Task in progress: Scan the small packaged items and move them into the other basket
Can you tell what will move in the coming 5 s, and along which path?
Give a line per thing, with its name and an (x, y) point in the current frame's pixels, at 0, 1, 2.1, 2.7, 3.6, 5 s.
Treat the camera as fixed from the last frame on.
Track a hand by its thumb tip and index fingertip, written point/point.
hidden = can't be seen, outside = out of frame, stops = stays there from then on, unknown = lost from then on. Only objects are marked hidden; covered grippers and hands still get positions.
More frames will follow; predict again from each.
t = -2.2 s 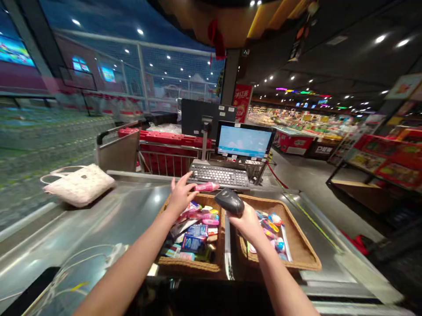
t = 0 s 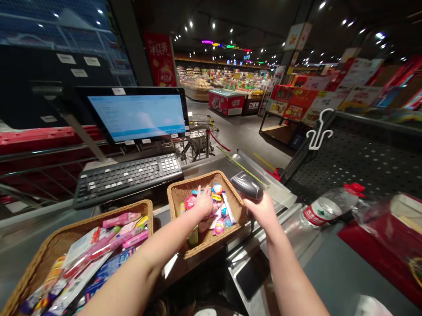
black barcode scanner: (247, 186) (235, 186) (159, 215) (135, 221) (127, 228) (158, 223)
pink and yellow candy stick: hidden (201, 199) (120, 195) (93, 204) (86, 229) outside
left hand: (218, 208)/(213, 203) (193, 206)/(191, 202) (105, 204)/(106, 198) (80, 215)/(79, 208) (70, 243)/(71, 235) (99, 299)/(103, 288)
right hand: (243, 199)/(242, 192) (231, 199)/(232, 193) (161, 233)/(161, 226) (139, 238)/(142, 231) (129, 247)/(133, 239) (154, 240)/(156, 229)

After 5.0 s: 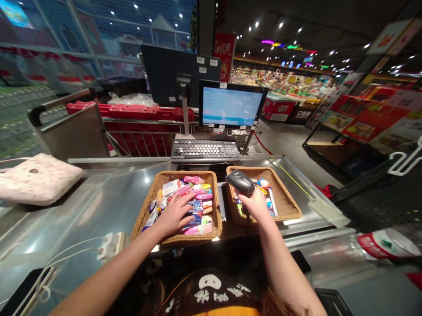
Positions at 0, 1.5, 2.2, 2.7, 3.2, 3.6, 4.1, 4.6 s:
black barcode scanner: (241, 183) (306, 184) (309, 184) (307, 184) (309, 187) (298, 181) (256, 175) (239, 179)
round red lollipop pack: hidden hidden (248, 201) (253, 212) (259, 210) (250, 175) (220, 160) (205, 164)
right hand: (238, 193)/(237, 188) (302, 190)/(301, 187) (303, 192)/(302, 188) (303, 193)/(302, 189) (304, 196)/(303, 192) (292, 190)/(292, 185) (256, 186)/(254, 179) (242, 191)/(240, 185)

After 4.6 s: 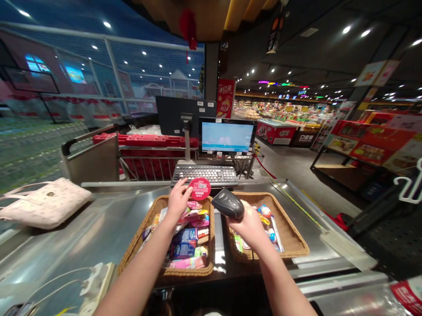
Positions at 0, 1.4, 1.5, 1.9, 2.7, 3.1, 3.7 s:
black barcode scanner: (229, 205) (224, 213) (225, 213) (241, 212) (310, 219) stops
round red lollipop pack: (200, 189) (194, 224) (196, 229) (203, 232) stops
left hand: (191, 188)/(192, 191) (187, 218)/(187, 224) (190, 223)/(189, 230) (202, 226)/(198, 222) (257, 233)/(255, 224) (258, 233)/(255, 226) (260, 223)/(257, 222)
right hand: (232, 218)/(230, 211) (228, 227)/(229, 225) (228, 226)/(229, 224) (243, 226)/(242, 223) (306, 230)/(306, 228) (310, 229)/(310, 227) (308, 226)/(308, 223)

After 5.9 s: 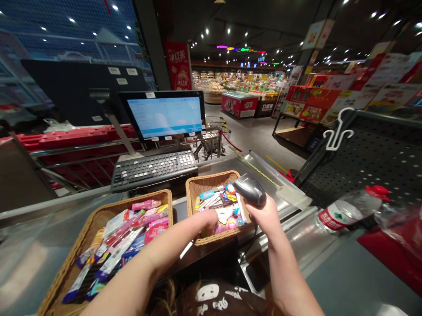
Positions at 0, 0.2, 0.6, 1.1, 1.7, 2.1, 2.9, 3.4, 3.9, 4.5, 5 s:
black barcode scanner: (250, 190) (247, 192) (258, 196) (231, 191) (179, 206) (166, 210) (166, 215) (170, 217) (179, 216) (234, 197) (253, 198)
small pink candy packet: (221, 227) (220, 225) (220, 219) (201, 188) (144, 184) (126, 193) (129, 209) (140, 219) (157, 220) stops
right hand: (246, 203)/(248, 199) (245, 205)/(247, 200) (252, 207)/(255, 202) (228, 203)/(228, 193) (188, 218)/(180, 207) (174, 223)/(171, 220) (173, 229)/(168, 225) (177, 232)/(175, 228) (184, 230)/(182, 228) (233, 211)/(234, 206) (252, 210)/(252, 208)

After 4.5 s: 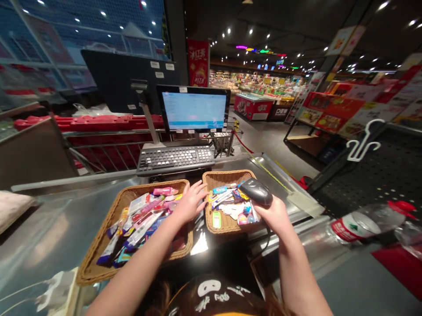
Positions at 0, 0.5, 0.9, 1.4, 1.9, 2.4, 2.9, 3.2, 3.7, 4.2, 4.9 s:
black barcode scanner: (255, 191) (272, 195) (271, 191) (266, 190) (267, 189) (268, 191) (261, 191) (251, 189) (220, 193) (198, 198) (196, 203)
white and yellow lollipop pack: (231, 210) (231, 210) (231, 210) (236, 209) (237, 207) (235, 197) (229, 183) (214, 177) (180, 178) (162, 184) (156, 189)
left hand: (204, 202)/(209, 196) (231, 208)/(235, 207) (227, 214)/(230, 209) (232, 211)/(235, 210) (229, 208)/(232, 208) (233, 203)/(231, 202) (226, 180)/(224, 183) (208, 175)/(207, 180) (170, 178)/(172, 183) (149, 185)/(152, 188) (141, 190)/(144, 195)
right hand: (254, 204)/(254, 200) (271, 206)/(270, 204) (270, 201)/(270, 200) (266, 199)/(264, 196) (267, 199)/(266, 197) (267, 201)/(266, 198) (259, 201)/(259, 197) (248, 200)/(249, 195) (222, 206)/(220, 198) (202, 212)/(202, 207) (201, 217)/(200, 214)

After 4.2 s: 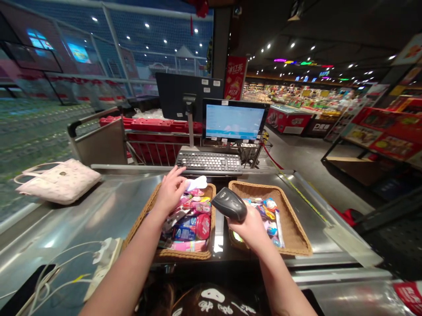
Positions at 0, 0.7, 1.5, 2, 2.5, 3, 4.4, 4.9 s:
black barcode scanner: (229, 205) (226, 209) (213, 213) (212, 213) (279, 213) (330, 228) (291, 206) (277, 202)
white and yellow lollipop pack: (196, 183) (190, 187) (161, 221) hidden hidden hidden hidden hidden
blue candy stick: (244, 201) (244, 201) (244, 201) (244, 201) (244, 201) hidden (252, 202) (247, 193)
left hand: (189, 182)/(189, 186) (181, 185)/(182, 190) (162, 216)/(163, 219) (158, 226)/(158, 232) (219, 202)/(216, 195) (264, 217)/(263, 204) (252, 200)/(254, 201) (241, 191)/(245, 191)
right hand: (232, 219)/(232, 214) (230, 223)/(230, 220) (216, 228)/(215, 223) (215, 228)/(215, 225) (275, 226)/(276, 224) (323, 236)/(324, 235) (289, 216)/(290, 202) (276, 213)/(278, 198)

